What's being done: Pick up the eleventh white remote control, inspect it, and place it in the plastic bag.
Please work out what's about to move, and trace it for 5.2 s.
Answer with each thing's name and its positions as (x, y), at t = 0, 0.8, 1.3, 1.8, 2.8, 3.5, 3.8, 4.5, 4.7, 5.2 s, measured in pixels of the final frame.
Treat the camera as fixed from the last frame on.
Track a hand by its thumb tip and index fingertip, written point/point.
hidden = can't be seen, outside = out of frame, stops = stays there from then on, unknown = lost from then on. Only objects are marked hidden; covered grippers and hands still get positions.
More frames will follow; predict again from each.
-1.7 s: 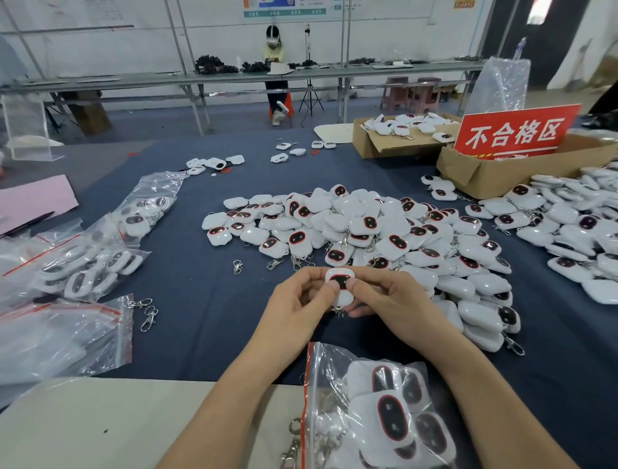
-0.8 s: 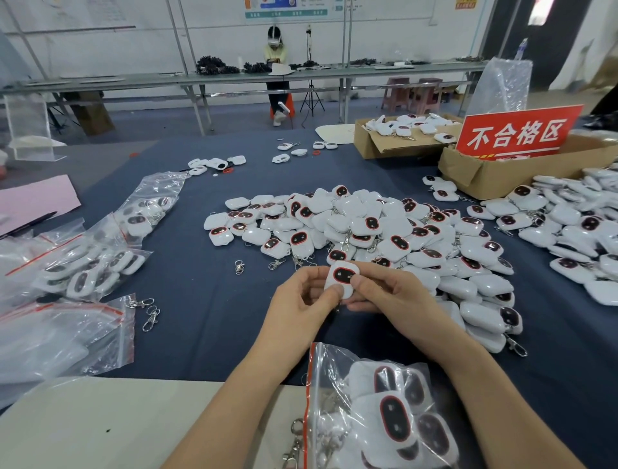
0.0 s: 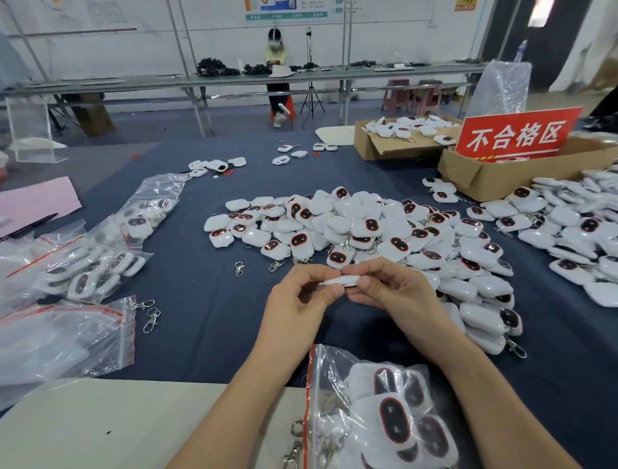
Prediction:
white keychain remote control: (342, 281) (334, 285) (344, 284) (345, 288) (340, 289) (338, 280) (339, 279) (333, 279) (332, 280) (338, 265)
left hand: (338, 285)/(343, 273) (328, 285)/(334, 268) (345, 280)/(349, 272) (340, 279)/(351, 277) (337, 290)/(335, 282) (331, 282)/(334, 271) (332, 281)/(335, 267) (315, 273)/(338, 267) (316, 273)/(340, 268) (336, 265)/(337, 246)
right hand: (357, 280)/(350, 273) (348, 288)/(349, 279) (351, 289)/(350, 277) (352, 290)/(354, 285) (342, 290)/(346, 279) (345, 281)/(345, 270) (351, 282)/(347, 272) (353, 274)/(338, 263) (353, 276)/(337, 265) (348, 277)/(337, 272)

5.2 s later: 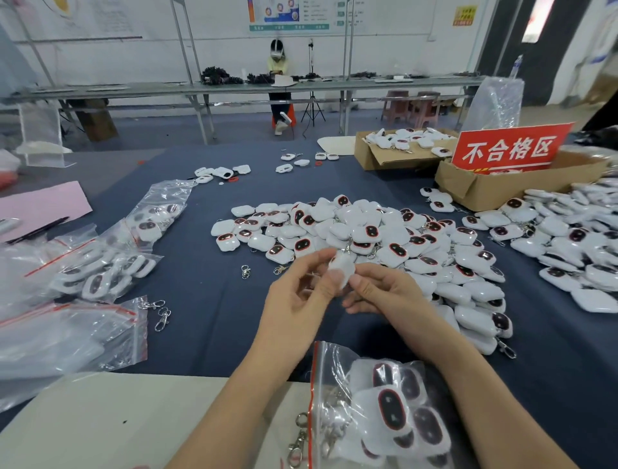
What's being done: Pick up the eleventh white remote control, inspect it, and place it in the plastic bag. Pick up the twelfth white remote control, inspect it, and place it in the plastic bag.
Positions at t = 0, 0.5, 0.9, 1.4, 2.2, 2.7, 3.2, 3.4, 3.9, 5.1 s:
white keychain remote control: (341, 269) (263, 335) (319, 376) (357, 373) hidden hidden hidden hidden hidden hidden
white keychain remote control: (305, 248) (305, 248) (305, 248) (305, 248) (305, 248) (312, 251) (344, 293) (346, 294) (346, 296) (347, 290)
clear zip bag of remotes: (380, 408) (386, 408) (388, 410) (394, 409) (381, 395) stops
left hand: (340, 268)/(341, 251) (265, 335)/(286, 320) (310, 387)/(325, 347) (311, 378)/(306, 340) (292, 299)/(296, 293) (322, 252)/(312, 239) (339, 289)/(348, 282) (341, 289)/(350, 285) (343, 293)/(353, 282) (347, 302)/(352, 275)
right hand: (350, 280)/(340, 276) (323, 326)/(333, 338) (323, 342)/(322, 354) (322, 337)/(325, 352) (340, 303)/(329, 312) (362, 275)/(345, 269) (349, 288)/(340, 277) stops

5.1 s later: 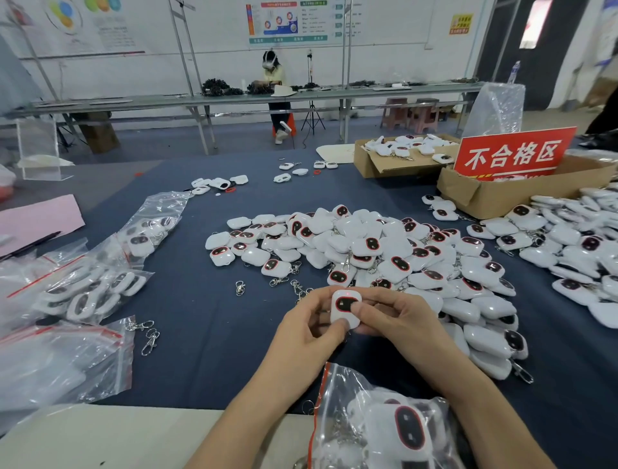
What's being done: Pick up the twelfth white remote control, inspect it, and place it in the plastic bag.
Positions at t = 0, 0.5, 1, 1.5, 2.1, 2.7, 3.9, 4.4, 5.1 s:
white keychain remote control: (346, 308) (342, 312) (342, 312) (344, 307) (346, 305) (345, 300) (333, 302) (279, 341) (346, 427)
clear zip bag of remotes: (385, 428) (385, 428) (385, 428) (385, 428) (385, 428) (385, 428) (385, 428) (385, 428) (401, 424)
left hand: (346, 321)/(352, 292) (348, 320)/(347, 295) (346, 321)/(348, 300) (347, 313)/(346, 294) (343, 309)/(350, 293) (346, 299)/(356, 293) (331, 310)/(336, 295) (286, 340)/(280, 338) (309, 413)/(316, 369)
right hand: (351, 306)/(342, 294) (349, 311)/(340, 297) (347, 309)/(340, 295) (351, 304)/(343, 288) (360, 307)/(357, 296) (361, 293)/(347, 292) (352, 307)/(343, 292) (343, 315)/(337, 330) (338, 351)/(335, 366)

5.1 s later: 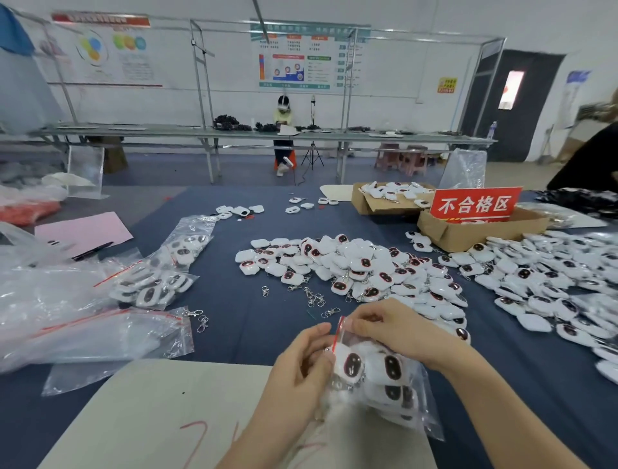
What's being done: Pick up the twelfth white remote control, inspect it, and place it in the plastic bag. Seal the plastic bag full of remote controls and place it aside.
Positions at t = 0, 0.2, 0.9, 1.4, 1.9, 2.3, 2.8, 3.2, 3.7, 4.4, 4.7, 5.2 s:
white keychain remote control: (342, 285) (342, 285) (342, 285) (342, 285) (342, 285) (342, 285) (342, 285) (342, 285) (342, 285) (340, 285) (338, 301) (329, 300)
clear zip bag of remotes: (381, 377) (366, 329) (351, 328) (350, 335) (354, 341) (353, 337) (342, 328) (353, 339) (349, 395) stops
left hand: (324, 359)/(329, 333) (351, 319)/(358, 279) (300, 312)/(307, 319) (304, 291)/(314, 274) (309, 296)/(317, 304) (322, 286)/(332, 274) (313, 278)/(318, 296) (306, 305)/(312, 323) (287, 404)/(281, 424) (278, 298)/(284, 312) (290, 295)/(297, 304) (322, 297)/(330, 301)
right hand: (344, 321)/(342, 332) (362, 284)/(354, 290) (381, 278)/(366, 284) (385, 288)/(367, 288) (390, 294)/(372, 293) (392, 290)/(371, 290) (389, 280)/(371, 286) (392, 278)/(380, 286) (306, 340)/(310, 356) (340, 287)/(336, 274) (327, 307)/(331, 289) (324, 303)/(334, 298)

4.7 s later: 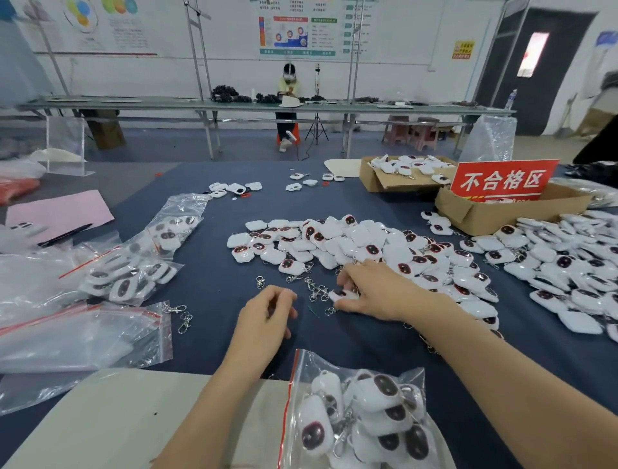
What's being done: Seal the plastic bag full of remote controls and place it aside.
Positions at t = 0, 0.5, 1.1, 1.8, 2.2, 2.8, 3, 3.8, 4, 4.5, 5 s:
white keychain remote control: (345, 296) (336, 296) (333, 303) (334, 302) (332, 303) (335, 296) (336, 300) (334, 302) (334, 300) (331, 295) (328, 298)
left hand: (288, 291)/(297, 302) (326, 294)/(336, 299) (324, 298)/(332, 305) (332, 303)/(338, 300) (331, 312)/(335, 299) (331, 305)/(335, 290) (331, 308)/(333, 297) (333, 304)/(340, 295) (331, 300)/(338, 297) (326, 294)/(333, 292) (308, 295)/(324, 296)
right hand: (333, 303)/(337, 281) (329, 300)/(341, 294) (336, 298)/(335, 301) (339, 298)/(335, 300) (337, 301)/(334, 301) (344, 299)/(339, 292) (345, 306)/(343, 300) (336, 318)/(339, 303) (334, 311)/(337, 297) (338, 308)/(340, 296) (333, 309)/(334, 293)

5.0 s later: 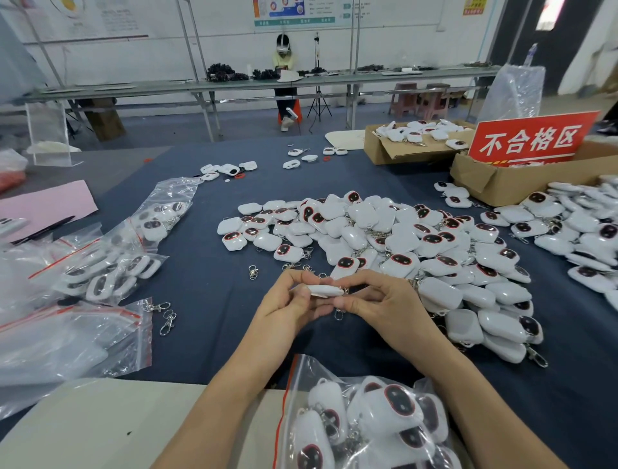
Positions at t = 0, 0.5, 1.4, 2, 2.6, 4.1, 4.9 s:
white keychain remote control: (324, 291) (329, 292) (330, 298) (325, 307) (334, 291) (329, 293) (327, 297)
left hand: (305, 285)/(323, 286) (331, 294)/(336, 286) (320, 299)/(332, 281) (313, 296)/(346, 296) (333, 280)/(352, 277) (327, 297)/(340, 280) (322, 292)/(336, 280)
right hand: (333, 301)/(333, 283) (335, 303)/(341, 290) (336, 299)/(334, 283) (334, 305)/(329, 292) (341, 291)/(344, 289) (342, 298)/(344, 290) (344, 293)/(338, 286)

